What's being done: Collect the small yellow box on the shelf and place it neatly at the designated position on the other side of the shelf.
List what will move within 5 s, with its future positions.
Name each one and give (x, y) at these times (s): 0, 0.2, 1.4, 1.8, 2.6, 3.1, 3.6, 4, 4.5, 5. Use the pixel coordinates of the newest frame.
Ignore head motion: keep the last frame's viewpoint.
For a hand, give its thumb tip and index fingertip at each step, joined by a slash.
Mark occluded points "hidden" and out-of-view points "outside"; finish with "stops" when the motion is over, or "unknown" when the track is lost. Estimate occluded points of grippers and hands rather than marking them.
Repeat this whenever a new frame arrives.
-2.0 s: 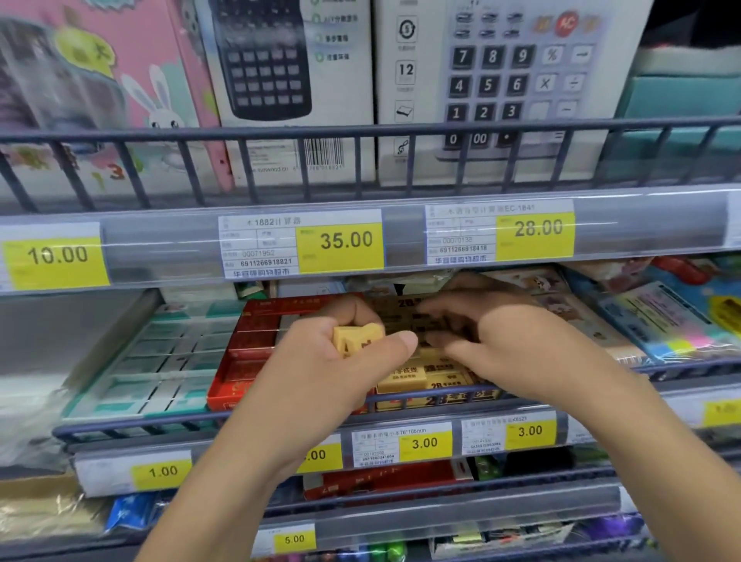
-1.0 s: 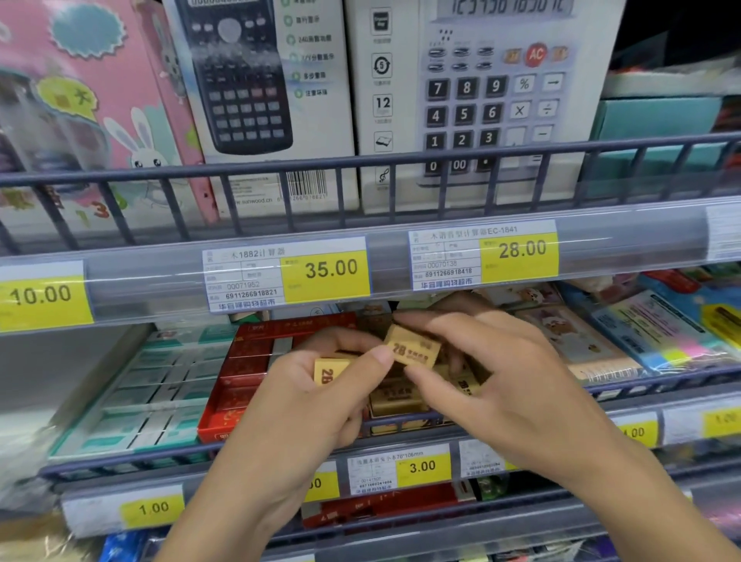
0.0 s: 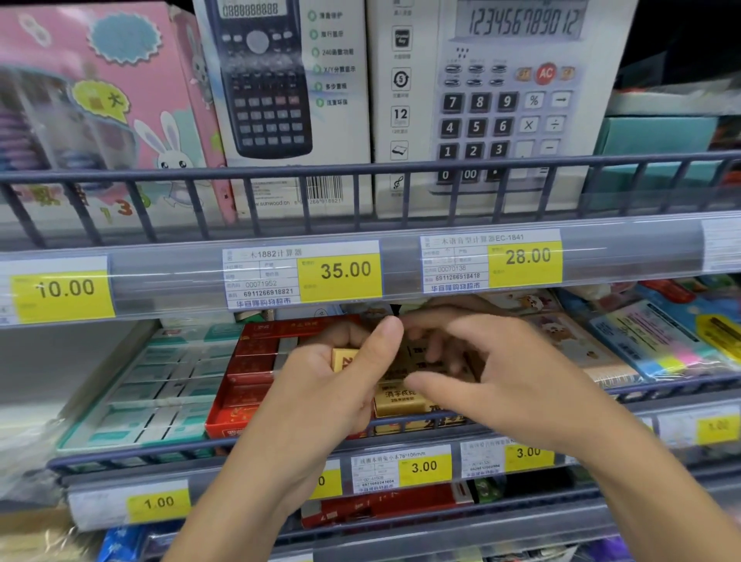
small yellow 2B eraser box: (345, 360) (348, 367) (450, 351) (445, 392) stops
small yellow 2B eraser box: hidden hidden (332, 358) (346, 349) (386, 365) (402, 371) (475, 305) (449, 332) stops
small yellow 2B eraser box: hidden hidden hidden hidden (338, 368) (347, 371) (355, 349) (368, 354) (385, 351) (411, 360)
left hand: (398, 322)/(371, 388) (391, 320)/(406, 379) (355, 358)/(348, 353) (354, 344)/(358, 357) (395, 361)/(389, 347) (400, 360)/(400, 356) (361, 354)/(373, 339) (381, 362)/(379, 338) (386, 359)/(382, 336) (405, 347)/(402, 343)
right hand: (406, 379)/(390, 330) (367, 414)/(367, 373) (458, 359)/(439, 342) (452, 395)/(444, 384) (438, 387)/(416, 356) (405, 400)/(386, 339) (469, 321)/(493, 346) (446, 344)/(429, 313) (446, 341)/(434, 316) (414, 387)/(398, 339)

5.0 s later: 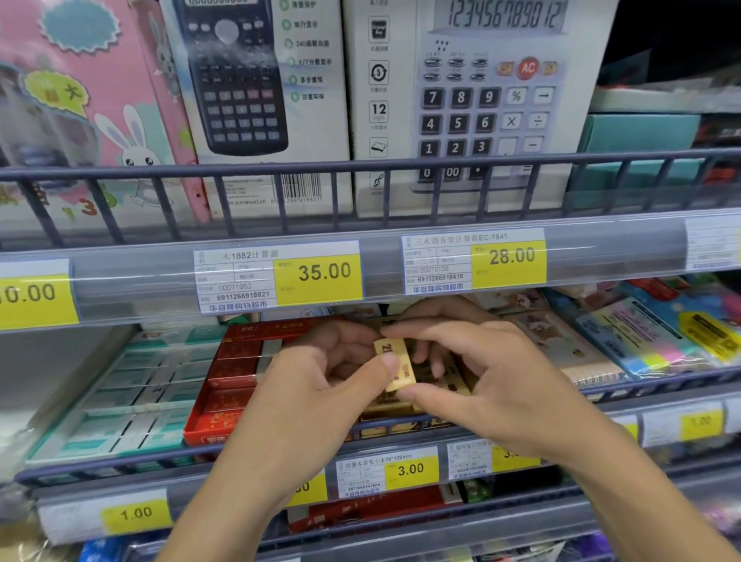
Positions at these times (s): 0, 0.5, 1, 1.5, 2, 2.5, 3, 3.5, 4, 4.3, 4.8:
small yellow 2B eraser box: (395, 363) (447, 356) (447, 365) (447, 365) (447, 365) (447, 365) (447, 365) (447, 365) hidden hidden hidden
left hand: (390, 349)/(386, 345) (387, 390)/(389, 393) (386, 378)/(380, 385) (375, 375)/(368, 384) (377, 368)/(372, 354) (379, 370)/(375, 352) (395, 385)/(398, 374) (398, 387)/(402, 377) (401, 385)/(403, 362) (390, 393)/(388, 358) (324, 387)/(295, 418)
right hand: (398, 390)/(382, 341) (444, 372)/(429, 332) (423, 331)/(410, 309) (408, 340)/(381, 326) (431, 340)/(414, 323) (455, 331)/(433, 332) (467, 342)/(453, 350) (453, 345)/(447, 358) (430, 360)/(419, 341) (403, 387)/(407, 350) (396, 372)/(395, 333)

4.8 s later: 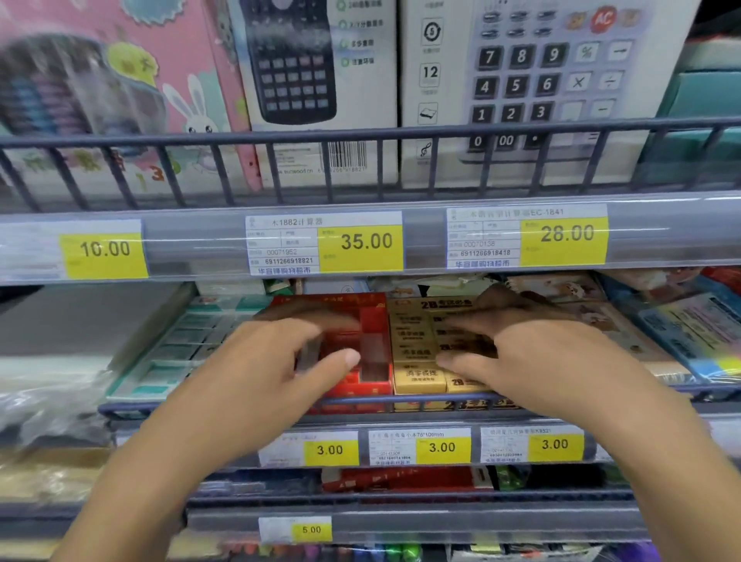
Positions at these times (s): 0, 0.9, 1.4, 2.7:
left hand: (363, 356)/(333, 384) (285, 336)/(301, 310) (284, 341)/(296, 313) (216, 346)/(245, 321)
right hand: (435, 350)/(436, 313) (317, 319)/(338, 296) (288, 364)/(319, 342) (271, 336)/(266, 311)

